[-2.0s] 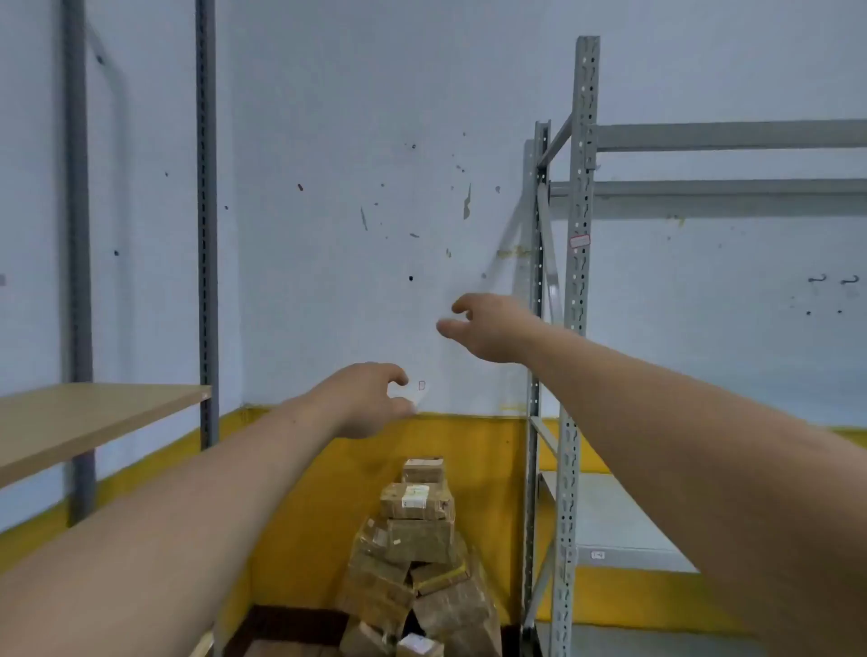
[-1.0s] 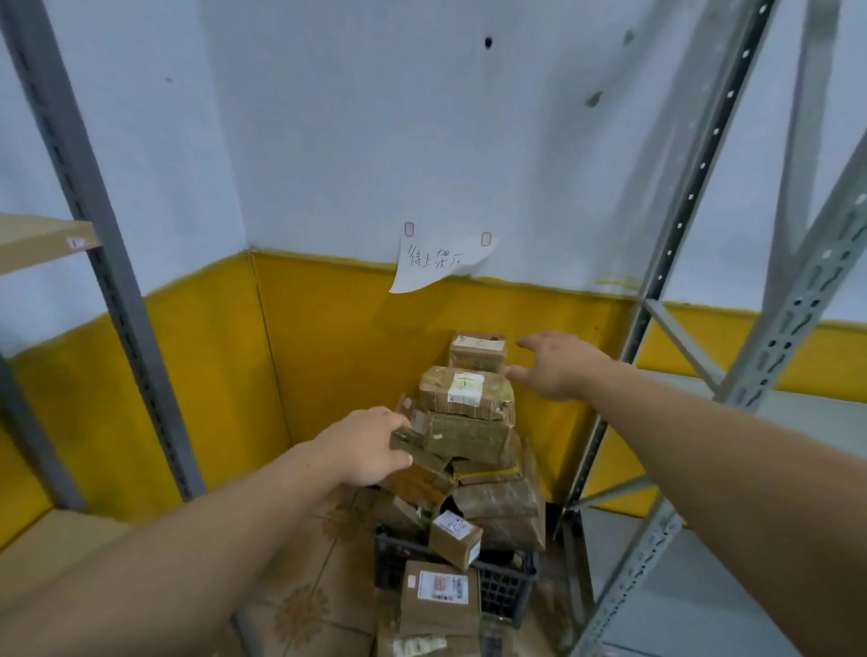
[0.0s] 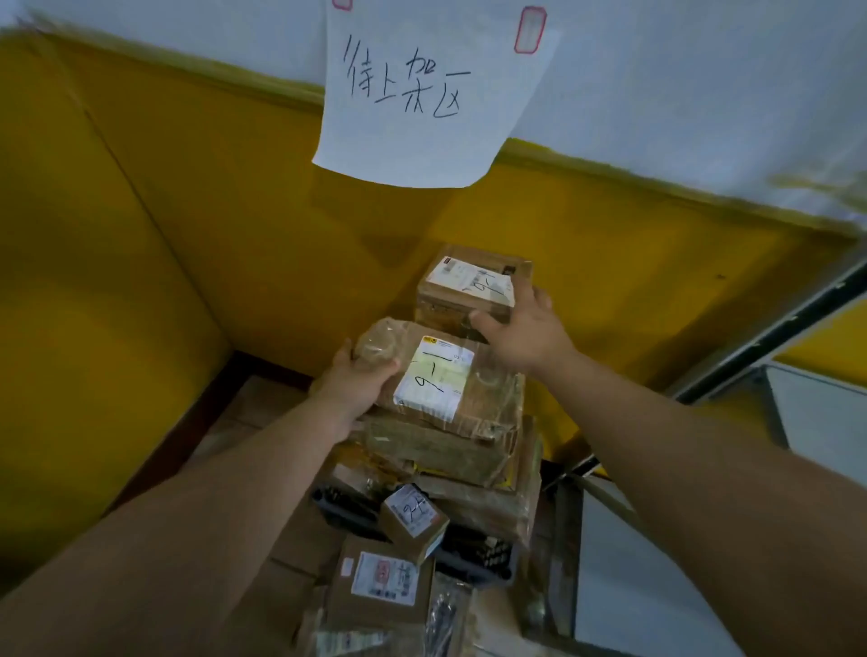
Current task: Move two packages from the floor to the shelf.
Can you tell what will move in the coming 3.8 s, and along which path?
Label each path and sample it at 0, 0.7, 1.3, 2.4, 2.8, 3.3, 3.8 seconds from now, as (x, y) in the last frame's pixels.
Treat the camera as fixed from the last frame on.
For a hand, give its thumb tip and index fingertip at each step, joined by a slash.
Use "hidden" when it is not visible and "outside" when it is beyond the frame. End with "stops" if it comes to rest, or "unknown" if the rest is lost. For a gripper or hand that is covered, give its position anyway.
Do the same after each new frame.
crumpled taped parcel with yellow-white label: (436, 379) (387, 365) (331, 346) (87, 536) outside hidden hidden
taped brown box with black print and 1-6 label: (473, 289) (489, 279) (502, 284) (397, 470) outside hidden hidden
left hand: (398, 356)/(353, 341) (331, 345)/(311, 340) (300, 326)/(259, 313) (39, 398)/(72, 393) outside/(173, 579) unknown
right hand: (471, 311)/(514, 270) (514, 295)/(530, 277) (540, 308)/(557, 280) (403, 498)/(455, 416) outside unknown

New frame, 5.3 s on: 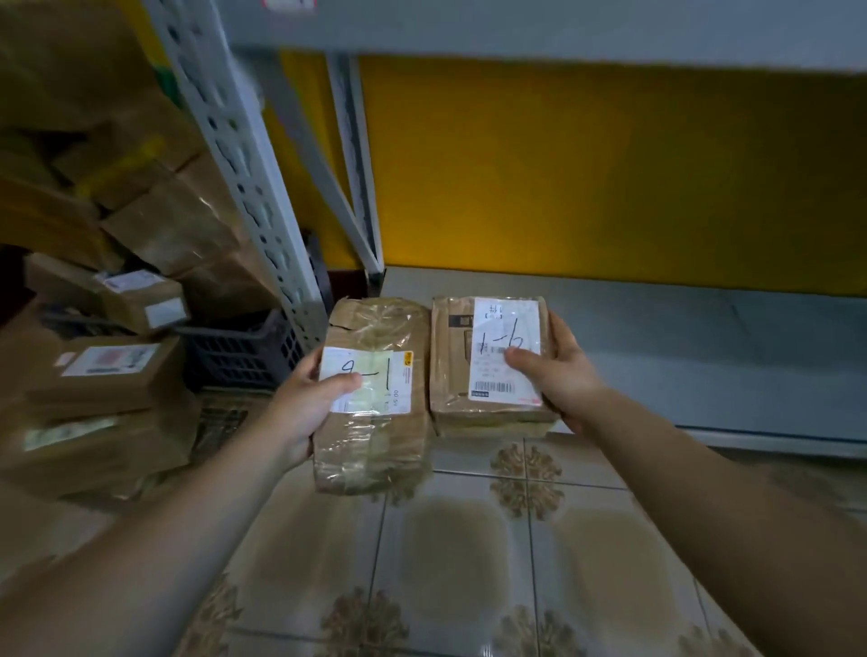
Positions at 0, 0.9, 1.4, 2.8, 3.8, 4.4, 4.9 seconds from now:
crumpled taped parcel with yellow-white label: (374, 392) (383, 518) (390, 439) (420, 328) (425, 290) (439, 277) (434, 280)
taped brown box with black print and 1-6 label: (492, 362) (483, 481) (485, 412) (517, 326) (521, 329) (510, 335) (465, 348)
left hand: (363, 380)/(356, 352) (372, 519)/(365, 492) (373, 436)/(368, 413) (460, 341)/(436, 314) (438, 303)/(432, 283) (438, 291)/(428, 267) (413, 387)/(391, 356)
right hand: (504, 357)/(538, 310) (486, 488)/(506, 444) (488, 418)/(518, 380) (500, 337)/(509, 310) (494, 332)/(507, 311) (486, 338)/(499, 312) (443, 356)/(454, 326)

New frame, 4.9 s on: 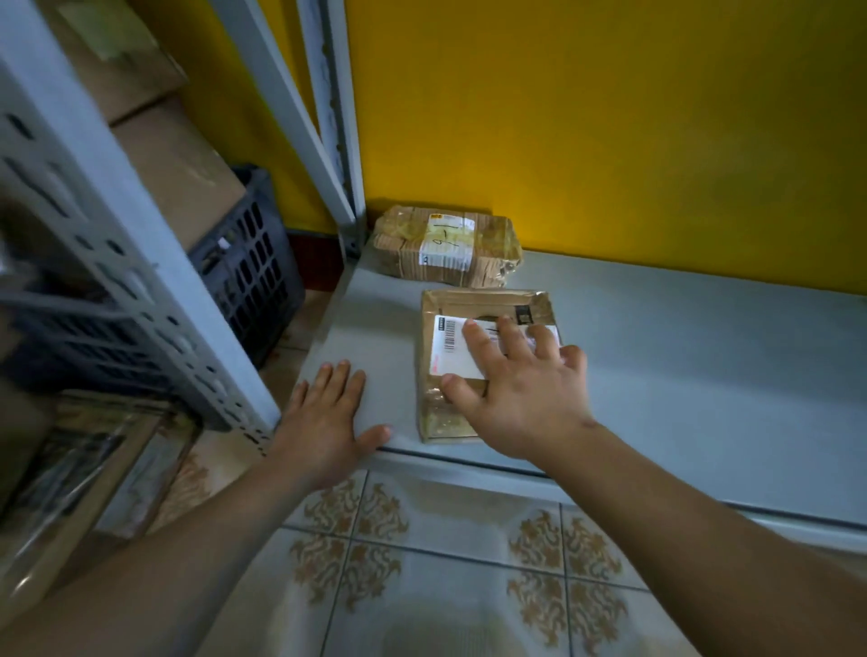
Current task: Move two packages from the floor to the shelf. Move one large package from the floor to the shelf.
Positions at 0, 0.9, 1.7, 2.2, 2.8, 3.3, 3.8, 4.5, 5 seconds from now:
taped brown box with black print and 1-6 label: (485, 359) (415, 328) (415, 335) stops
left hand: (389, 421)/(359, 362) (369, 456)/(349, 401) unknown
right hand: (447, 371)/(469, 317) (362, 345)/(405, 296) unknown

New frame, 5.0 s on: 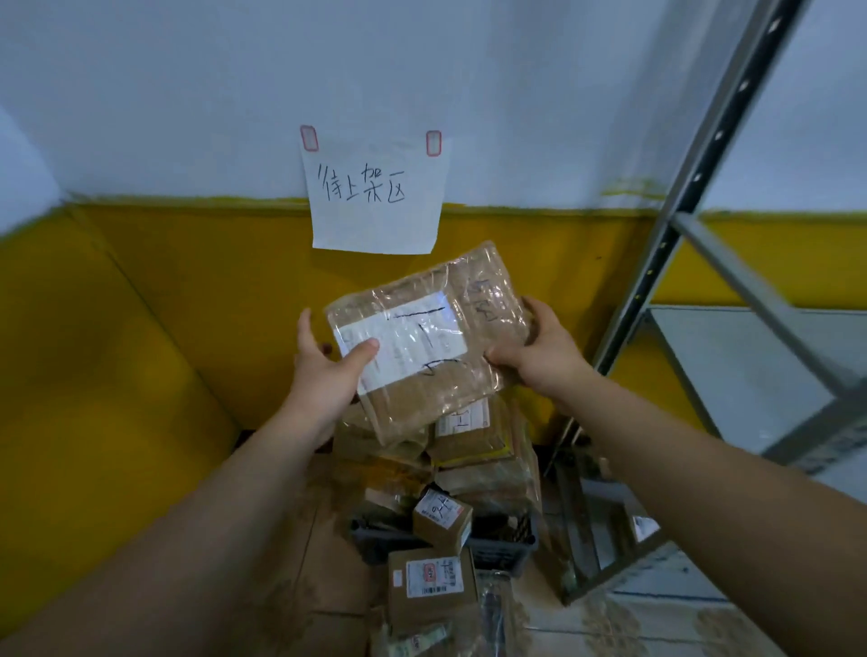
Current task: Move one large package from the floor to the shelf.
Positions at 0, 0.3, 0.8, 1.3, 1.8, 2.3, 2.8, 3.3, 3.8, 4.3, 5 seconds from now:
taped brown box with black print and 1-6 label: (643, 528) (643, 528) (643, 528) (643, 528) (643, 528) (643, 528) (643, 528) (643, 528) (643, 528) (643, 528) (657, 544)
large taped cardboard box with handwriting: (428, 340) (456, 318) (659, 499) hidden hidden hidden outside outside (772, 552) (774, 559) (759, 526)
left hand: (373, 336)/(312, 304) (376, 360)/(320, 320) outside/(446, 575) unknown
right hand: (485, 357)/(518, 300) (531, 314)/(580, 243) (837, 453)/outside unknown

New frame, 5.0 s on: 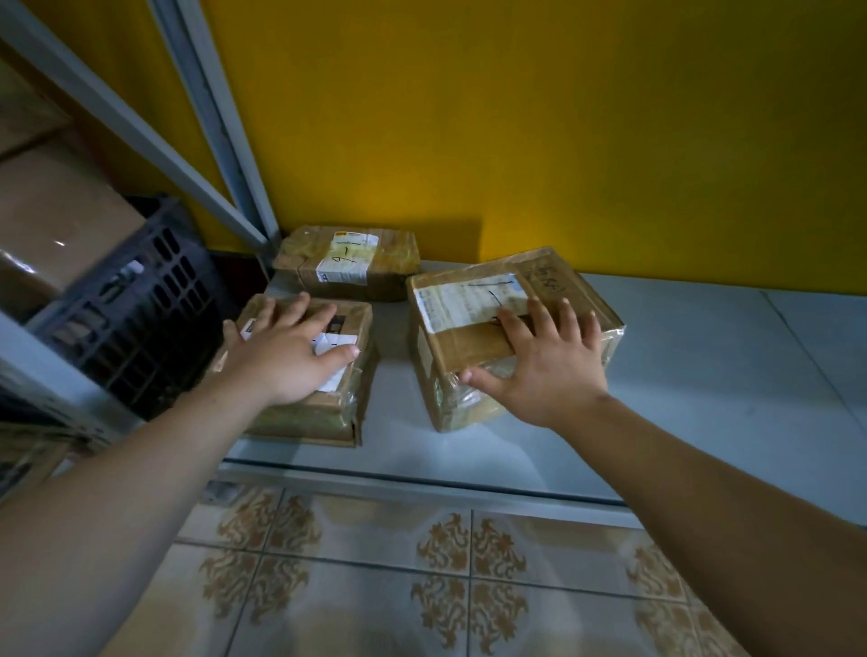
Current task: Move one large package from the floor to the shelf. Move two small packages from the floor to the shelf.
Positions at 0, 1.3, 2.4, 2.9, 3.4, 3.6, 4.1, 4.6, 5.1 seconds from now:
large taped cardboard box with handwriting: (509, 332) (524, 263) (506, 292) stops
right hand: (463, 368)/(504, 304) (466, 264)/(507, 238) (546, 16)/(633, 78) unknown

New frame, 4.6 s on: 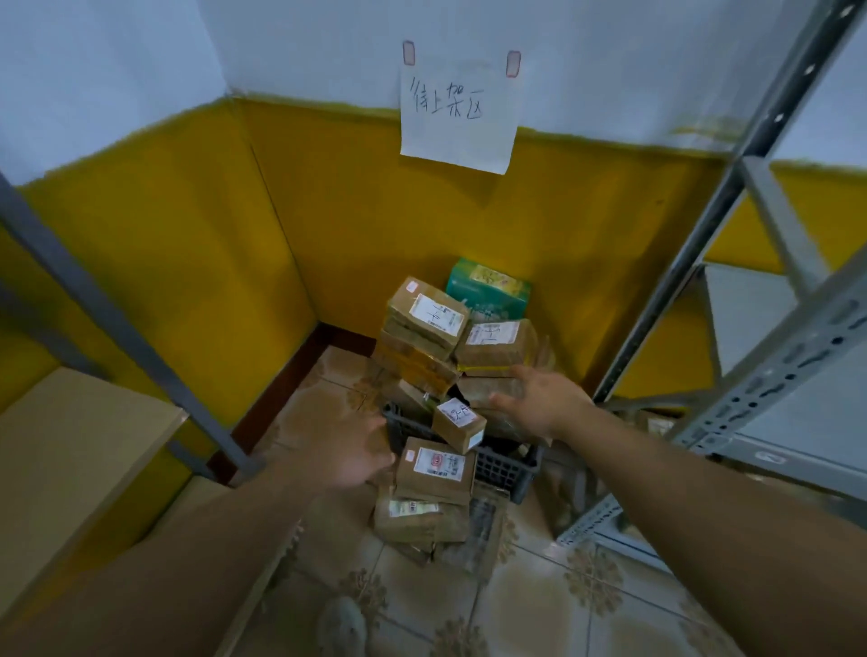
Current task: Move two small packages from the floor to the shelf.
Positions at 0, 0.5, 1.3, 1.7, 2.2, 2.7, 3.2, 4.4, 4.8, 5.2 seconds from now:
small cardboard box marked 4-6: (458, 423) (458, 423) (459, 425) (472, 443) (489, 457) (479, 442) (468, 369) hidden hidden outside
flat brown box with red-stamped label: (436, 470) (436, 470) (436, 467) (444, 472) (445, 471) (420, 454) (363, 364) hidden outside outside
left hand: (395, 457)/(387, 432) (410, 414)/(405, 402) (420, 460)/(410, 444) (425, 458)/(415, 450) (427, 459)/(420, 444) (399, 447)/(395, 433) (333, 386)/(304, 367) outside outside outside
right hand: (487, 391)/(511, 367) (457, 396)/(469, 398) (460, 435)/(490, 418) (475, 455)/(503, 433) (490, 473)/(521, 452) (487, 451)/(515, 428) (482, 381)/(503, 348) unknown

